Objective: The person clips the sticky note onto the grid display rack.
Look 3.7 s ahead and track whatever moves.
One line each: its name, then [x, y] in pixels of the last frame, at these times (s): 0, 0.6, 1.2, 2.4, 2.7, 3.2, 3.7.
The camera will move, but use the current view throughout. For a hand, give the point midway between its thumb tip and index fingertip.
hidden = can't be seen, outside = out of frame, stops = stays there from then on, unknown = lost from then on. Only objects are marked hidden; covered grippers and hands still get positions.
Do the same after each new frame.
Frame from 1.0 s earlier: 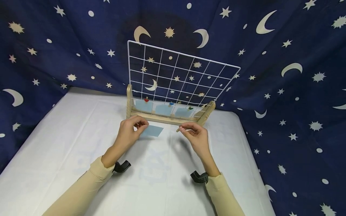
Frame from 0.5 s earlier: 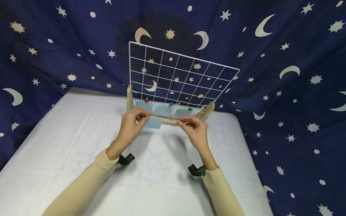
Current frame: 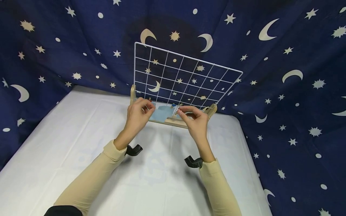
light blue sticky note: [161, 114] [163, 103] [164, 96] stops
small wooden clip with pink heart: [177, 111] [175, 97] [175, 90] stops
left hand: [159, 108] [161, 96] [162, 90] [162, 88] [161, 89] [164, 103] [161, 108]
right hand: [186, 110] [184, 95] [183, 86] [181, 86] [185, 92] [183, 108] [186, 119]

